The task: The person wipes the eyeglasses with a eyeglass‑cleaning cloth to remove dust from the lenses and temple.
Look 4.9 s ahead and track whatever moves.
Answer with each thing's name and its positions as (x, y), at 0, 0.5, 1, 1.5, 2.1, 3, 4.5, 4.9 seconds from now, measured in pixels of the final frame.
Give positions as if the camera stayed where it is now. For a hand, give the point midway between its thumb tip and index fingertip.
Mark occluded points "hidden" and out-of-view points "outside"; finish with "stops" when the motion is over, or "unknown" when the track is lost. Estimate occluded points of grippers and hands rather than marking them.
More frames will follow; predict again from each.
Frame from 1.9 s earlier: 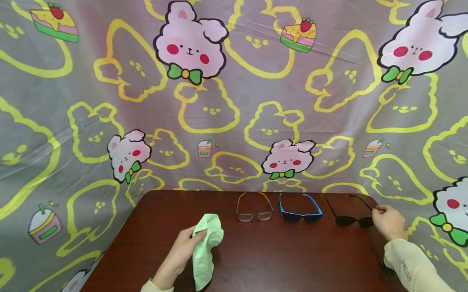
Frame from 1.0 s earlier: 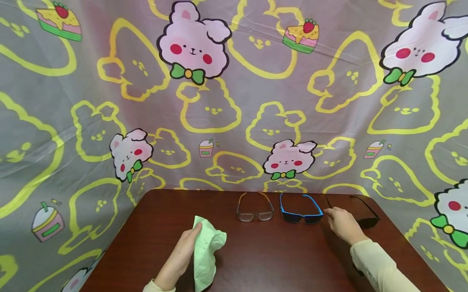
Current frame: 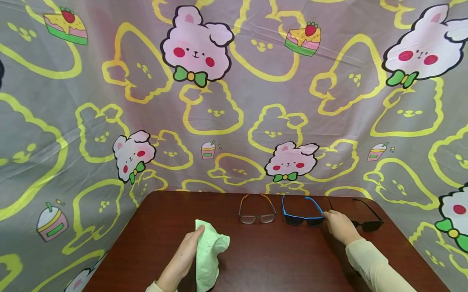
light green cleaning cloth: (208, 253) (208, 253) (208, 253) (207, 252) (211, 253) (218, 251) (239, 237) (242, 231)
blue-framed sunglasses: (303, 218) (302, 219) (301, 220) (300, 220) (298, 216) (290, 219) (273, 229) (273, 232)
left hand: (209, 233) (209, 234) (209, 234) (208, 234) (216, 238) (221, 235) (243, 231) (244, 234)
right hand: (325, 220) (322, 220) (321, 222) (320, 223) (319, 219) (312, 226) (297, 234) (297, 235)

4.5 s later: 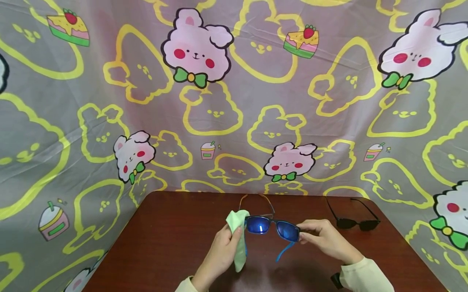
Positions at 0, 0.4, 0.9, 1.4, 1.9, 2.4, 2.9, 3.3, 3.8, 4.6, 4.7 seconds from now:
light green cleaning cloth: (239, 235) (242, 230) (245, 227) (251, 230) (253, 232) (255, 234) (258, 234) (260, 235) (261, 234) (263, 238) (263, 238)
left hand: (243, 229) (244, 232) (246, 233) (247, 236) (249, 237) (253, 240) (256, 239) (259, 239) (261, 238) (262, 241) (262, 242)

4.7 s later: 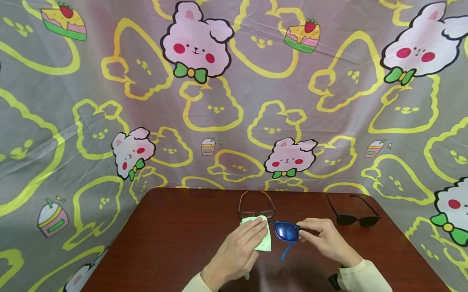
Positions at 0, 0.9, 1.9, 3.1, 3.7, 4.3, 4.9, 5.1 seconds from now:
left hand: (262, 239) (255, 232) (263, 236) (266, 238) (264, 232) (267, 236) (271, 243) (271, 243)

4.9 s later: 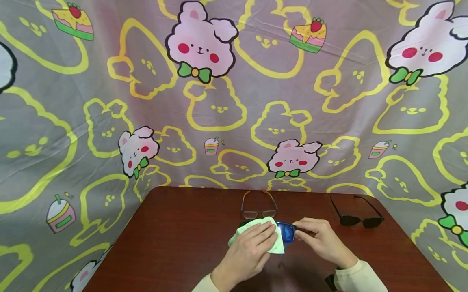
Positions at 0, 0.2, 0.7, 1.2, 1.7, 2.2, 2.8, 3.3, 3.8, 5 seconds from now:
light green cleaning cloth: (269, 234) (270, 233) (271, 234) (275, 241) (274, 238) (277, 242) (279, 243) (281, 244) (277, 245) (248, 250)
left hand: (275, 243) (275, 243) (279, 244) (280, 243) (279, 244) (283, 247) (285, 249) (286, 252) (280, 252) (254, 226)

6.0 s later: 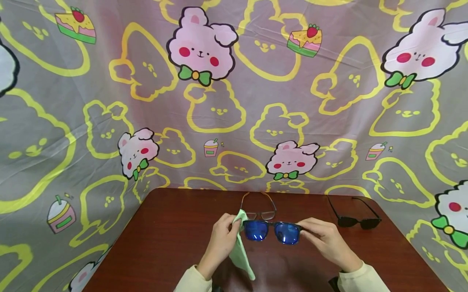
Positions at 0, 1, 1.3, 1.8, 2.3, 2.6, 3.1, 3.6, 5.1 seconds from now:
light green cleaning cloth: (239, 247) (240, 244) (239, 242) (239, 240) (245, 237) (250, 225) (250, 225) (242, 243) (243, 236)
left hand: (242, 224) (245, 220) (245, 219) (246, 221) (251, 228) (252, 230) (252, 229) (246, 220) (248, 226)

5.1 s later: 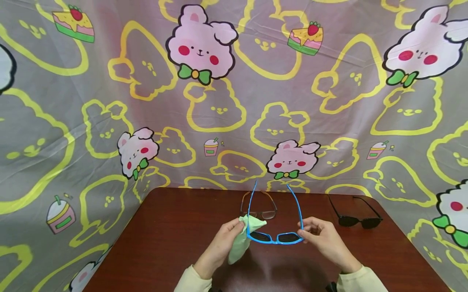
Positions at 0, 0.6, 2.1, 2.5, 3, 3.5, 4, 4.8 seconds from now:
light green cleaning cloth: (244, 236) (250, 239) (247, 236) (246, 233) (247, 229) (250, 227) (247, 223) (235, 218)
blue-framed sunglasses: (275, 238) (273, 242) (273, 251) (273, 252) (272, 248) (276, 249) (277, 248) (276, 234)
left hand: (248, 225) (247, 227) (244, 223) (243, 220) (244, 216) (247, 213) (247, 212) (235, 209)
right hand: (298, 230) (296, 232) (294, 238) (293, 240) (294, 241) (297, 242) (297, 243) (297, 232)

